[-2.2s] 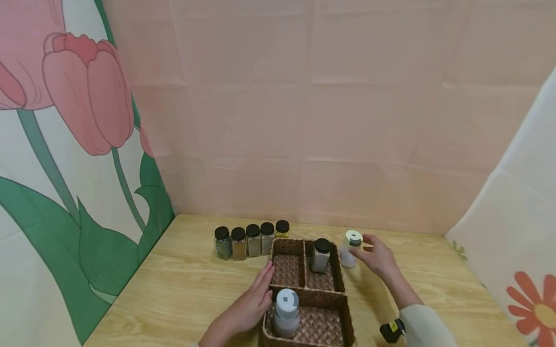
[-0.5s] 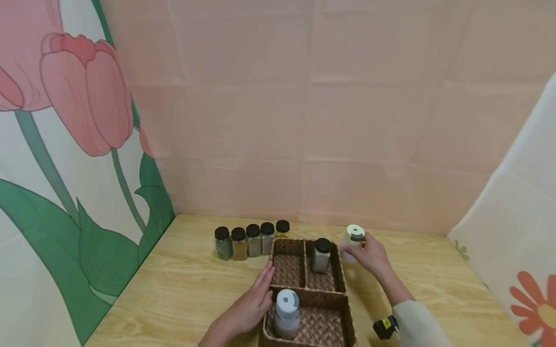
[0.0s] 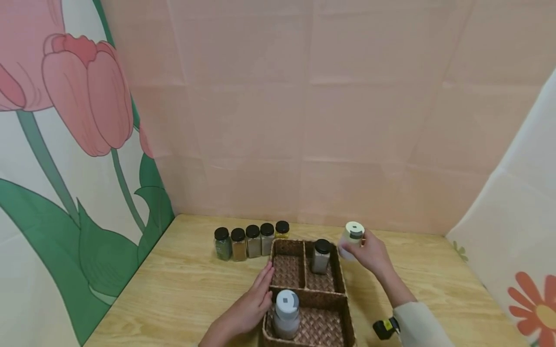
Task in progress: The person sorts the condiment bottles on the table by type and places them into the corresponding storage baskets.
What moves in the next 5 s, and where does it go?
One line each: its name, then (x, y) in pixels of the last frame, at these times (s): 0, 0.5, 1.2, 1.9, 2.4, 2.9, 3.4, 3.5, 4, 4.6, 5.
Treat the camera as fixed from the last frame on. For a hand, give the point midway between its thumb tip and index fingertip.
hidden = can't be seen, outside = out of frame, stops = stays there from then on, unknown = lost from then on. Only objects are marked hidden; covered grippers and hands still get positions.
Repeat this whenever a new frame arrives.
translucent bottle with pale yellow cap: (351, 241) (352, 241) (353, 241) (354, 247) (352, 251) (347, 263) (343, 270) (342, 271) (338, 280) (334, 290) (331, 295)

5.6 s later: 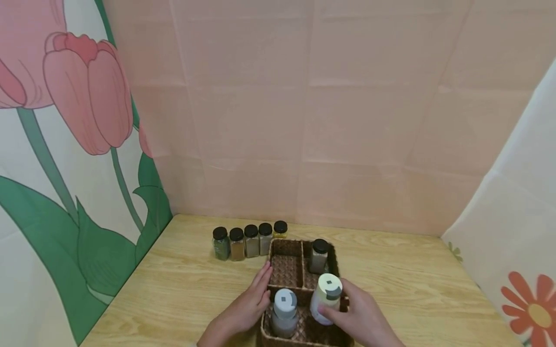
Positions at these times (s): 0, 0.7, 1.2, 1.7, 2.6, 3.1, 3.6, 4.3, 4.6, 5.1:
translucent bottle with pale yellow cap: (326, 299) (323, 304) (320, 306) (319, 309) (317, 314) stops
right hand: (333, 296) (331, 302) (329, 305) (327, 309) (324, 314) (325, 314) (329, 315) (330, 304) (339, 284) (347, 273)

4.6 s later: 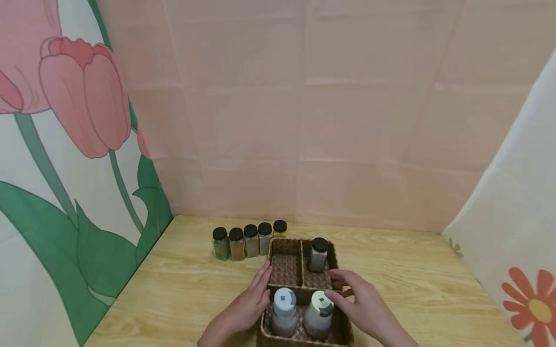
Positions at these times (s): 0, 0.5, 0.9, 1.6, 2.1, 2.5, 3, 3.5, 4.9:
right hand: (338, 282) (346, 271) stops

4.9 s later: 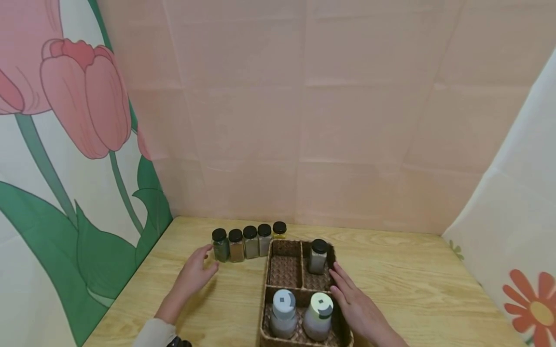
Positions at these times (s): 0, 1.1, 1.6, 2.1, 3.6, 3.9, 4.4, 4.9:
black-lidded jar of green herbs: (221, 245) (220, 245) (220, 245) (220, 246) (219, 242) (225, 241) (239, 240) (257, 240)
left hand: (230, 253) (231, 241) (234, 239) (235, 240) (237, 237) (244, 236) (259, 236) (277, 237)

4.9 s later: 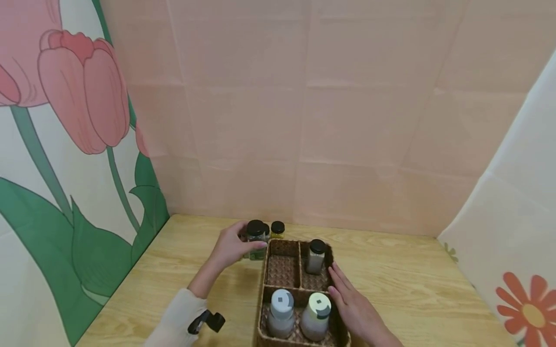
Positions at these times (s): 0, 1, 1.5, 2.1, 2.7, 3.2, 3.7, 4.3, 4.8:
black-lidded jar of green herbs: (256, 240) (276, 241) (289, 244) (298, 245) (312, 254) (314, 256) (315, 261) (317, 264) (316, 267)
left hand: (275, 237) (296, 237) (310, 240) (319, 241) (333, 247) (336, 251) (337, 256) (338, 261) (338, 263)

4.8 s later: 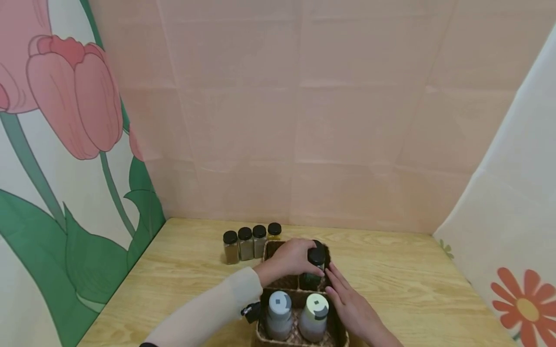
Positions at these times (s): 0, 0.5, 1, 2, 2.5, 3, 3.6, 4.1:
left hand: (335, 263) (334, 263) (330, 267) (327, 264) (316, 255) (305, 249) (285, 243) (271, 248)

